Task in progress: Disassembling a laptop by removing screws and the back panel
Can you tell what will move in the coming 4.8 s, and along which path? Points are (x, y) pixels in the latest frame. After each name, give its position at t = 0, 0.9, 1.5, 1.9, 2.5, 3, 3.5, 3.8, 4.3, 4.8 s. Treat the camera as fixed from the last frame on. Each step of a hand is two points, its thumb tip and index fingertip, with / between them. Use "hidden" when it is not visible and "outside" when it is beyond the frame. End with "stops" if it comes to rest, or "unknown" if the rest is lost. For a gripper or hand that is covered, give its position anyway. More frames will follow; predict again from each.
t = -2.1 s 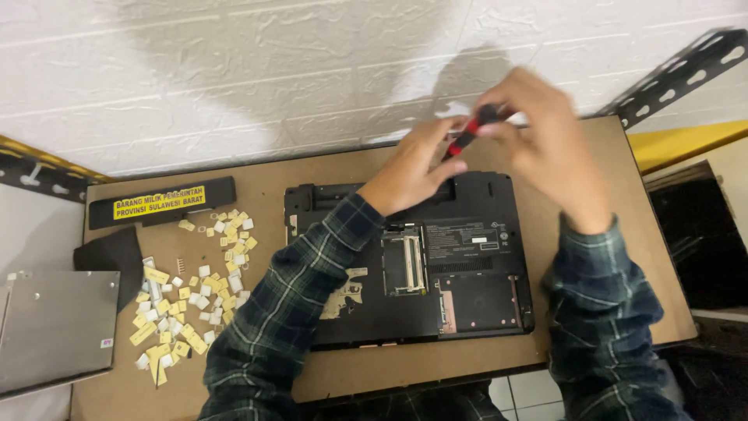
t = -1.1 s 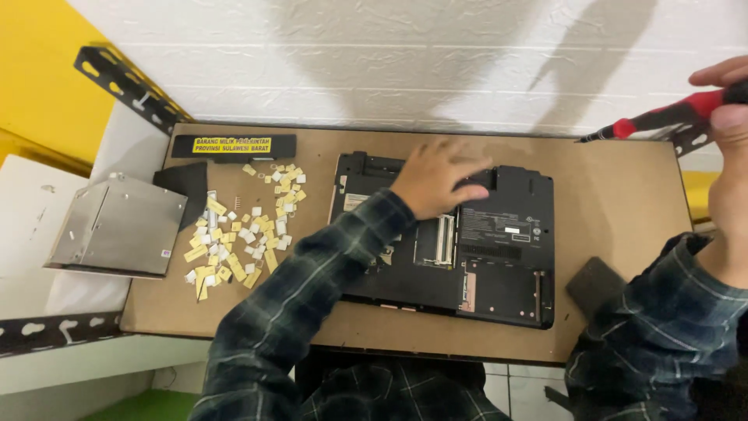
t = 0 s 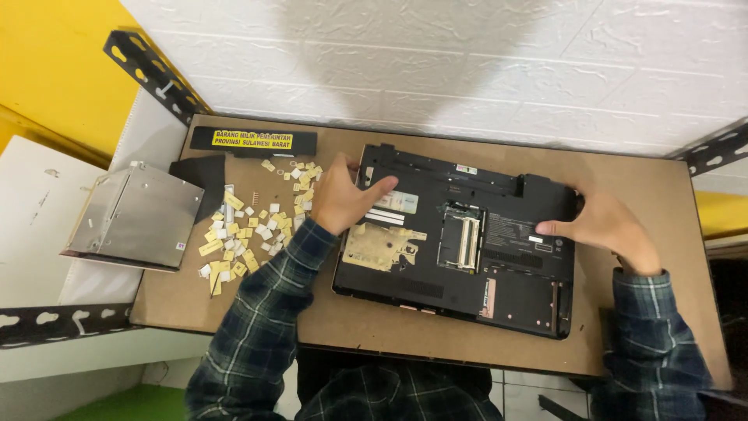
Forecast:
black laptop: (458, 237) (510, 206) (508, 207) (507, 207) (505, 206) (504, 206) (502, 206) (503, 206) (468, 239) (460, 246)
left hand: (394, 179)/(355, 168) (416, 205)/(358, 164) (414, 205)/(357, 163) (414, 204)/(356, 163) (412, 203)/(353, 162) (411, 203)/(354, 162) (410, 205)/(355, 163) (407, 202)/(355, 159) (392, 186)/(361, 175) (381, 196)/(352, 196)
right hand: (532, 229)/(556, 186) (618, 211)/(693, 138) (614, 210)/(693, 136) (612, 207)/(692, 133) (607, 209)/(686, 134) (608, 209)/(688, 135) (633, 196)/(626, 176) (629, 196)/(628, 192) (557, 215)/(575, 187) (544, 228)/(550, 189)

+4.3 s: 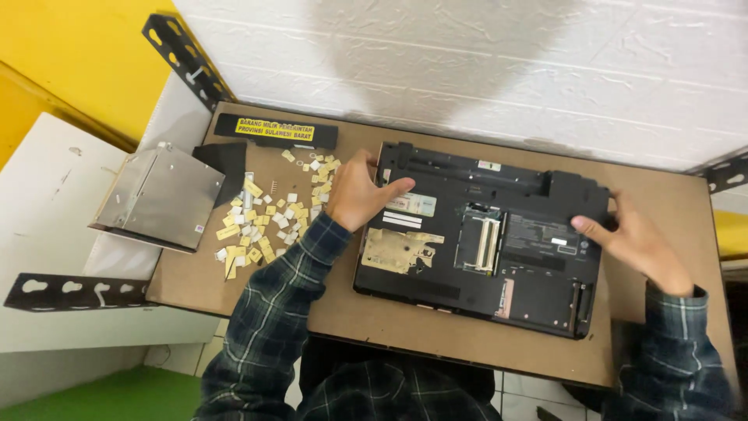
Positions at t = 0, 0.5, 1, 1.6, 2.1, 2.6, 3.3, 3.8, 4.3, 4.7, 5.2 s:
black laptop: (482, 239) (474, 246) (477, 247) (478, 247) (477, 248) (476, 247) (479, 246) (493, 241) (503, 240) (505, 244) (494, 242)
left hand: (412, 181)/(380, 169) (399, 191)/(370, 189) (263, 200)/(263, 202) (282, 212)/(284, 211) (275, 209)/(279, 204) (285, 217)/(280, 221) (458, 184)/(454, 188) (504, 140)/(500, 142) (543, 191)/(532, 184) (541, 195)/(532, 209) (495, 166)/(490, 168)
right hand: (574, 219)/(593, 194) (560, 232)/(567, 195) (560, 232)/(569, 196) (559, 231)/(569, 194) (561, 232)/(570, 194) (581, 203)/(582, 189) (556, 229)/(574, 198) (581, 248)/(623, 192) (600, 238)/(625, 213) (600, 238)/(626, 211) (582, 223)/(590, 194)

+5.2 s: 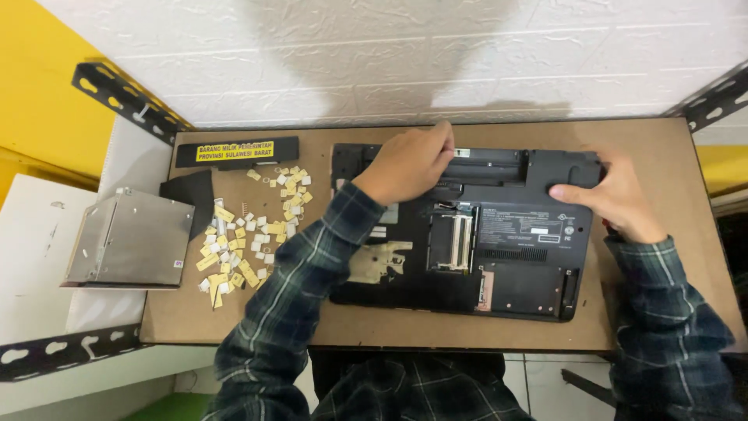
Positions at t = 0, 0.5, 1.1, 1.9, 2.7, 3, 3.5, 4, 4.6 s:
black laptop: (459, 230) (450, 239) (444, 241) stops
red and black screwdriver: hidden hidden (699, 185) (516, 209) (511, 178) (622, 155) (596, 167) (594, 173) (591, 173)
left hand: (449, 152)/(444, 154) (436, 160)/(430, 172) (446, 158)/(444, 142) (507, 234)/(511, 203) (473, 188)/(472, 170) (457, 185)/(461, 177) (468, 194)/(458, 171) (468, 190)/(454, 167) (468, 192)/(459, 158)
right hand: (549, 192)/(555, 161) (529, 191)/(544, 163) (683, 149)/(708, 103) (488, 186)/(487, 135) (485, 196)/(482, 179) (590, 163)/(599, 149) (559, 181)/(566, 165) (550, 181)/(561, 168) (549, 184)/(559, 167)

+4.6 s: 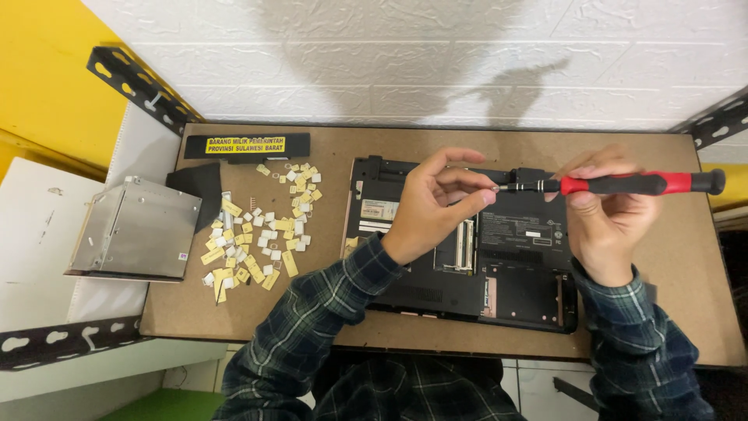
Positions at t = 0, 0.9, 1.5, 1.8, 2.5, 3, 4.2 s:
red and black screwdriver: (614, 185) (599, 186) (597, 187) (576, 190) (506, 142) (433, 132) (471, 217)
left hand: (492, 197)/(485, 163) (478, 197)/(490, 167) (484, 202)/(490, 167) (522, 217)/(516, 165) (522, 159)/(517, 127) (455, 135)/(447, 107) (480, 225)/(470, 202)
right hand: (576, 193)/(585, 176) (562, 193)/(567, 178) (561, 192)/(566, 181) (541, 197)/(545, 184) (549, 165)/(543, 149) (508, 188)/(538, 179) (558, 185)/(590, 180)

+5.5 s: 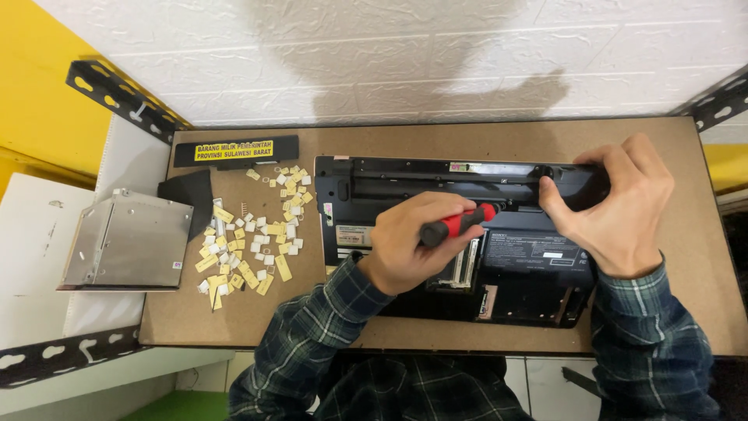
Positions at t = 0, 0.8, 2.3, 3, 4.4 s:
red and black screwdriver: (460, 221) (476, 234) (481, 240) (482, 238) (512, 156)
left hand: (481, 234)/(460, 209) (495, 242)/(478, 218) (498, 251)/(483, 228) (500, 249)/(485, 225) (515, 175)/(510, 143)
right hand: (545, 174)/(577, 168) (543, 174)/(575, 168) (542, 174)/(573, 167) (544, 174)/(573, 167) (547, 143)/(539, 134)

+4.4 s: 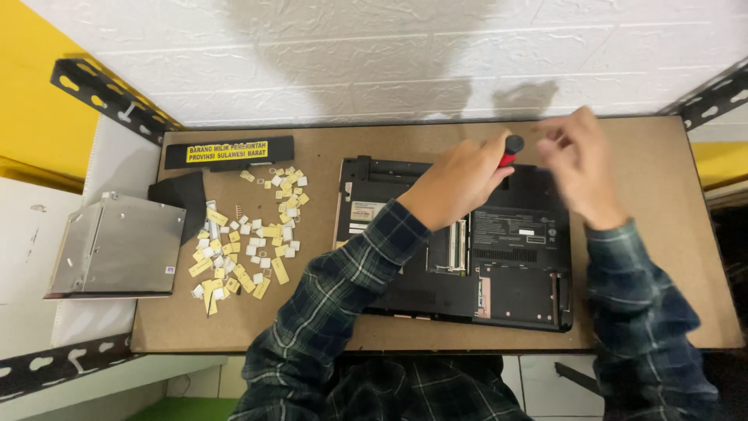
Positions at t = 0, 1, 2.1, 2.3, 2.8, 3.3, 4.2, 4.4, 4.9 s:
left hand: (512, 173)/(506, 142) (525, 183)/(505, 166) (506, 177)/(516, 160) (521, 178)/(511, 162) (519, 183)/(507, 170) (514, 174)/(502, 172) (518, 179)/(500, 170) (506, 175)/(498, 170) (512, 178)/(511, 175)
right hand: (542, 142)/(534, 132) (516, 150)/(511, 142) (531, 145)/(503, 134) (505, 163)/(507, 142) (500, 171)/(513, 146) (500, 166)/(506, 140) (499, 157)/(512, 142) (532, 150)/(508, 136) (513, 157)/(492, 139)

